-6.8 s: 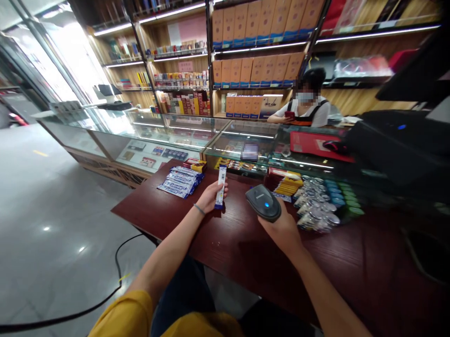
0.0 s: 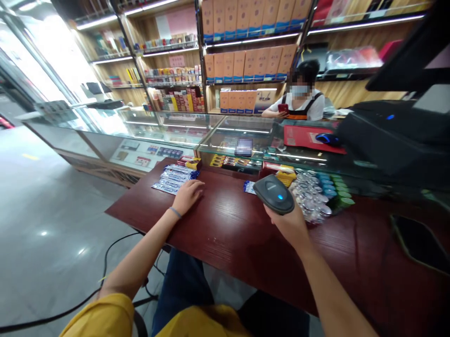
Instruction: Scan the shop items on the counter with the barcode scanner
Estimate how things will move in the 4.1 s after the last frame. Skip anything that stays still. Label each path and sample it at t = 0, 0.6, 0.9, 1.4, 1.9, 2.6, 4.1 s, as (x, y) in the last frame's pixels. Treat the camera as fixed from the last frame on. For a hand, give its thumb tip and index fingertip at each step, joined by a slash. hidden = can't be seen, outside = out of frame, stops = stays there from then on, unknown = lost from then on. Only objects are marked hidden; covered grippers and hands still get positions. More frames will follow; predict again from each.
dark gray barcode scanner: (274, 195) (243, 210) (245, 208) (249, 205) (248, 206) (275, 192) hidden
blue and white stick packet: (165, 188) (165, 188) (171, 195) (210, 184) (211, 187) (244, 192) (249, 198)
left hand: (201, 190)/(205, 185) (166, 193)/(171, 188) (171, 194)/(173, 195) (212, 181)/(216, 182) (213, 185)/(217, 185) (233, 193)/(237, 189) (202, 188)/(208, 183)
right hand: (264, 203)/(270, 192) (243, 221)/(245, 210) (244, 219)/(246, 207) (251, 217)/(252, 200) (248, 217)/(249, 203) (266, 203)/(271, 192) unknown

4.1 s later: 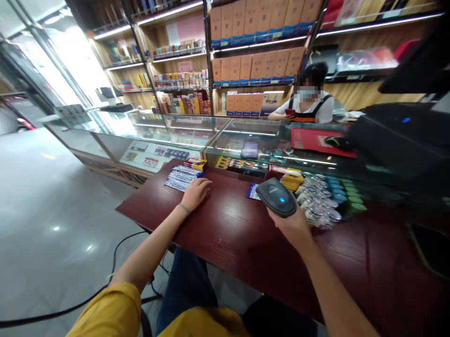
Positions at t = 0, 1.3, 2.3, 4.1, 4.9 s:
dark gray barcode scanner: hidden (251, 207) (264, 203) (283, 195) (249, 209)
blue and white stick packet: (176, 186) (206, 174) (232, 177) (260, 201) (260, 201)
left hand: (208, 189)/(214, 184) (203, 175)/(205, 179) (232, 180)/(236, 179) (209, 184)/(213, 180) (179, 185)/(186, 180)

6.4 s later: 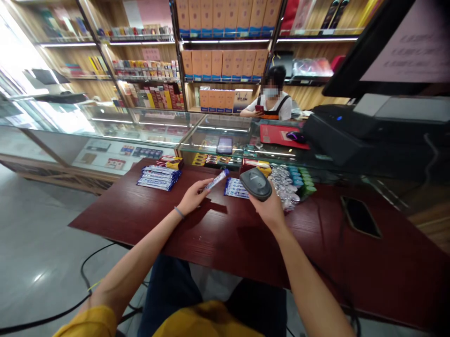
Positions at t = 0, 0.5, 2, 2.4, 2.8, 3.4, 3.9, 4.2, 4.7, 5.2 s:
dark gray barcode scanner: (256, 184) (269, 180) (235, 198) (236, 197) (236, 195) (241, 192) (275, 179) (277, 179) (273, 179) (247, 191)
blue and white stick packet: (216, 181) (248, 199) hidden hidden hidden hidden hidden hidden hidden hidden
blue and white stick packet: hidden (156, 186) (156, 186) (156, 178) (203, 183) (207, 185) (249, 202) (253, 200) (252, 205) (231, 203)
left hand: (210, 191)/(213, 181) (238, 200)/(244, 198) (154, 189)/(162, 182) (163, 183)/(166, 176) (204, 181)/(207, 182) (206, 186)/(211, 184) (237, 205)/(241, 200) (242, 203)/(249, 199) (241, 204)/(248, 199) (184, 189)/(188, 183)
right hand: (249, 194)/(256, 182) (261, 189)/(270, 178) (234, 208)/(237, 197) (235, 207)/(238, 196) (236, 207)/(240, 194) (240, 203)/(244, 191) (266, 187)/(275, 181) (267, 187)/(277, 181) (264, 189)/(273, 181) (240, 200)/(247, 189)

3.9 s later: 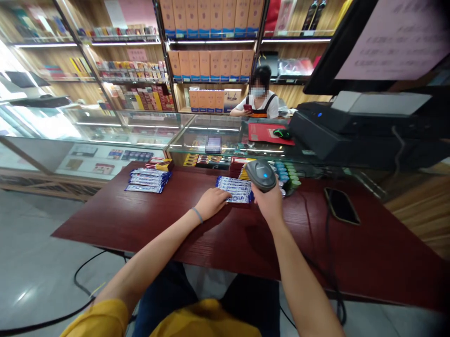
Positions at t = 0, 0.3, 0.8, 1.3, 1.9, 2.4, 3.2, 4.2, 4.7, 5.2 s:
dark gray barcode scanner: (261, 175) (263, 175) (259, 176) (235, 188) (219, 201) (220, 201) (212, 210) (267, 175) (256, 179) (247, 183)
blue and white stick packet: (237, 199) (242, 197) (240, 201) (220, 201) hidden hidden hidden hidden hidden hidden
blue and white stick packet: (143, 189) (143, 189) (143, 189) (143, 189) (143, 189) (151, 187) (159, 185) (227, 180) (245, 181) hidden
left hand: (227, 203)/(231, 198) (232, 200)/(238, 196) (231, 202)/(237, 196) (173, 190)/(178, 184) (148, 192)/(152, 180) (153, 190)/(155, 189) (164, 183)/(170, 186) (216, 183)/(220, 179) (235, 182)/(240, 180) (210, 179)/(215, 175)
right hand: (253, 183)/(261, 177) (253, 183)/(263, 177) (251, 185)/(259, 177) (229, 197)/(235, 187) (218, 210)/(220, 198) (219, 209)/(222, 198) (216, 217)/(215, 207) (252, 184)/(260, 175) unknown

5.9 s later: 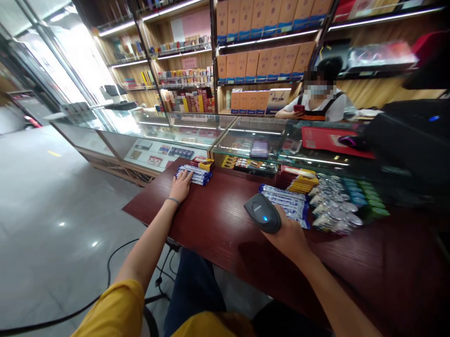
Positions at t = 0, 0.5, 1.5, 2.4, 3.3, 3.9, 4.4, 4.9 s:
dark gray barcode scanner: (263, 213) (262, 213) hidden (325, 195) (305, 198) (256, 217) (260, 215) (283, 201)
blue and white stick packet: (193, 178) (196, 178) (232, 190) (283, 196) hidden hidden hidden hidden
blue and white stick packet: hidden hidden hidden hidden hidden (195, 176) (197, 176) (245, 183)
left hand: (190, 182)/(194, 173) (189, 181)/(193, 178) (236, 194)/(236, 191) (274, 199)/(278, 195) (234, 183)/(240, 178) (189, 183)/(192, 175) (193, 180)/(197, 175) (247, 187)/(249, 183)

